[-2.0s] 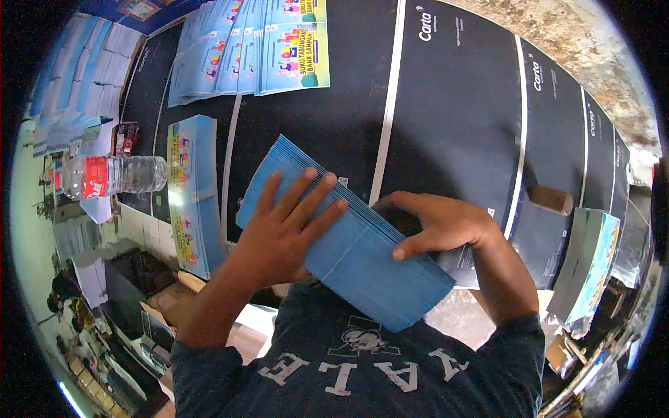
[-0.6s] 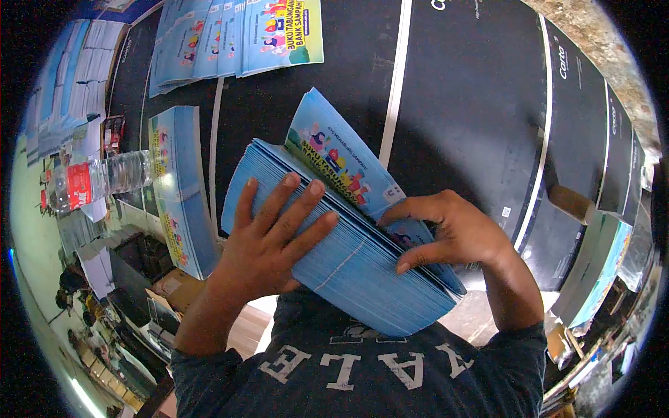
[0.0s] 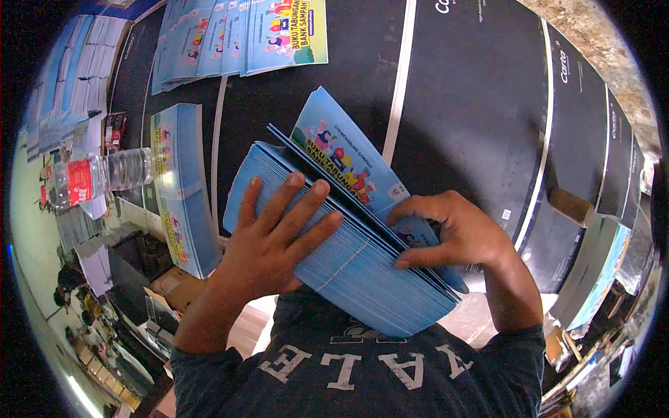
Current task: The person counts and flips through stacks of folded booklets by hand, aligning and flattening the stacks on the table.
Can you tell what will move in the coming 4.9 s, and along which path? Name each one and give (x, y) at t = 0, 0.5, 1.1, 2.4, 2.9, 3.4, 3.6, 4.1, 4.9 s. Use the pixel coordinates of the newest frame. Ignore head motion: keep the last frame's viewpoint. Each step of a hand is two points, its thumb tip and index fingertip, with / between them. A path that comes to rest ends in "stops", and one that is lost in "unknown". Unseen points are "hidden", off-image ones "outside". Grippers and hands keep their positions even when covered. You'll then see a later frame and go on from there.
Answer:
right hand: (402, 264)/(391, 224) (395, 268)/(382, 223) (396, 266)/(383, 222) (386, 254)/(379, 213) (389, 271)/(380, 222) (386, 271)/(375, 226) (385, 271)/(381, 223) (387, 259)/(381, 214) (387, 265)/(383, 221)

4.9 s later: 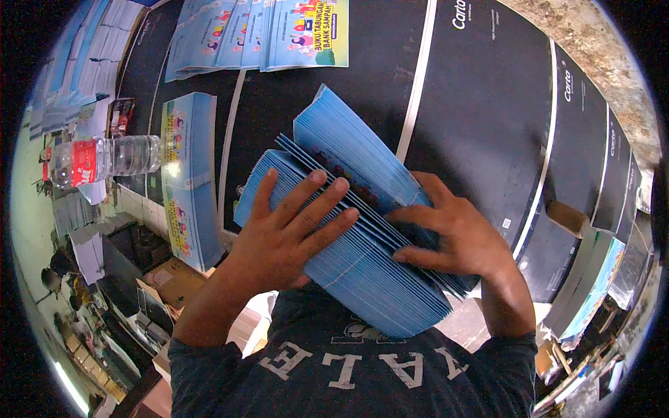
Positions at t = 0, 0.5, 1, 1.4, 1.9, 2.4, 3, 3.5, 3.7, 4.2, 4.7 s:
left hand: (314, 269)/(354, 215) (316, 269)/(353, 214) (313, 269)/(352, 216) (314, 271)/(349, 220) (320, 268)/(350, 217) (309, 274)/(342, 217) (308, 269)/(343, 213) (312, 269)/(346, 215) (314, 267)/(348, 214) (309, 271)/(340, 215) (313, 271)/(342, 215)
right hand: (398, 263)/(395, 221) (395, 256)/(392, 222) (398, 265)/(390, 222) (393, 266)/(388, 229) (393, 272)/(388, 229) (392, 275)/(391, 234) (390, 270)/(387, 228) (387, 272)/(390, 231) (391, 267)/(391, 230) stops

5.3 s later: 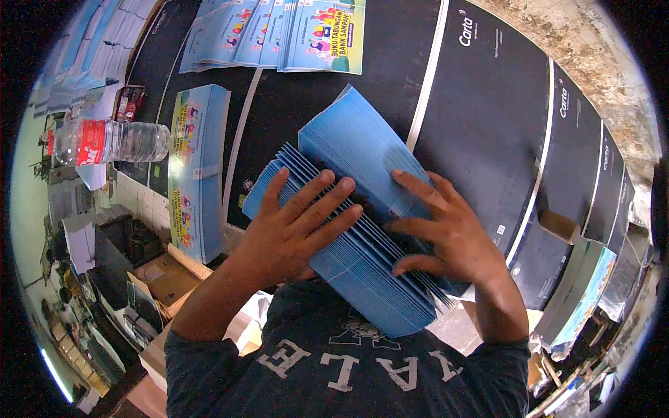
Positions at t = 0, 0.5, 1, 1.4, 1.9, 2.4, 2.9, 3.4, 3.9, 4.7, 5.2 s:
left hand: (314, 269)/(352, 213) (312, 265)/(355, 212) (319, 267)/(361, 212) (320, 263)/(359, 212) (320, 264)/(362, 211) (326, 255)/(351, 211) (324, 251)/(356, 212) (327, 255)/(357, 212) (325, 247)/(356, 213) (328, 244)/(359, 209) (325, 241)/(359, 210)
right hand: (397, 269)/(395, 230) (398, 253)/(397, 227) (391, 266)/(389, 232) (399, 258)/(394, 229) (391, 267)/(390, 226) stops

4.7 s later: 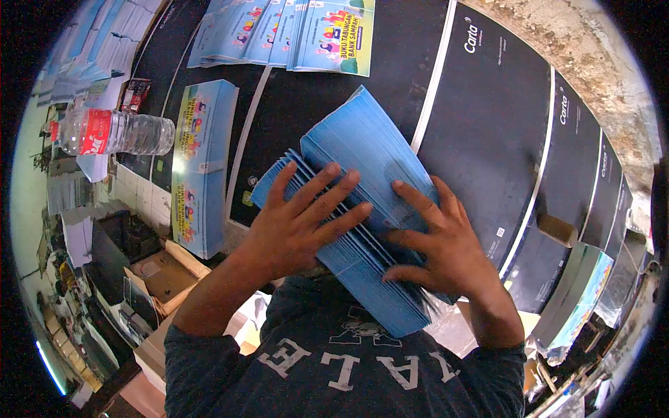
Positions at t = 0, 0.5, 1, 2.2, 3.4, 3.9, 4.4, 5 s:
left hand: (333, 242)/(366, 207) (330, 238)/(365, 207) (332, 239)/(365, 207) (339, 246)/(365, 206) (344, 248)/(365, 201) (344, 251)/(366, 201) (343, 249)/(366, 208) (332, 252)/(357, 219)

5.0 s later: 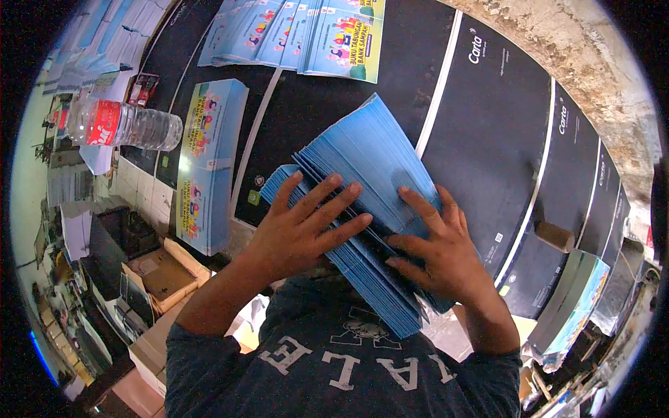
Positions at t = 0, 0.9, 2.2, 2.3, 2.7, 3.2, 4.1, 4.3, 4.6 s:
thick stack of blue folded booklets: (389, 203) (389, 199) (498, 248) (486, 251) (440, 238) (450, 245) (457, 208) (424, 254) (419, 241)
thin bunch of blue folded booklets: (350, 261) (351, 262) (355, 14) (350, 21) stops
left hand: (336, 251)/(362, 219) (339, 245)/(366, 218) (427, 65)/outside (425, 275)/(496, 165) (387, 248)/(401, 184) (385, 250)/(391, 204) (368, 228)/(356, 167) (339, 251)/(321, 186) (343, 237)/(338, 181)
right hand: (391, 268)/(394, 241) (387, 277)/(386, 237) (486, 279)/(521, 240) (470, 276)/(501, 228) (456, 283)/(487, 217) (488, 288)/(519, 253) (488, 274)/(508, 247) (464, 300)/(509, 257) (462, 286)/(494, 248)

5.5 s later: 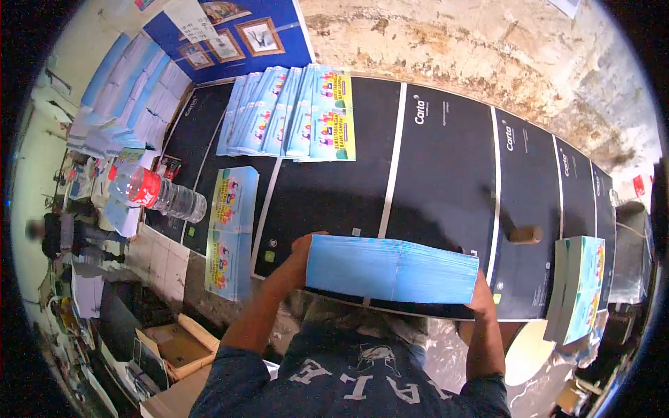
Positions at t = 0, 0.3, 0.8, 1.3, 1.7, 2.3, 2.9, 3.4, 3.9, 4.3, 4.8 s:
thick stack of blue folded booklets: (394, 270) (394, 261) (399, 258) (399, 255) (397, 256) (398, 223) (395, 240) (401, 244) (420, 253) (388, 244) (404, 266)
left hand: (324, 243)/(323, 238) (372, 248)/(360, 195) (374, 283)/(381, 226) (374, 268)/(378, 234) (382, 270)/(379, 240) (400, 247)/(371, 226) (391, 258)/(376, 225) (393, 251)/(362, 222) (373, 249)/(367, 234) (375, 248)/(379, 238) (373, 283)/(395, 234)
right hand: (450, 288)/(451, 262) (449, 284)/(452, 260) (486, 267)/(507, 240) (436, 282)/(439, 235) (436, 276)/(439, 237) (399, 226)/(419, 218) (396, 239)/(432, 230) (408, 248)/(456, 223) (462, 260)/(462, 230) (395, 247)/(410, 226) (444, 296)/(483, 251)

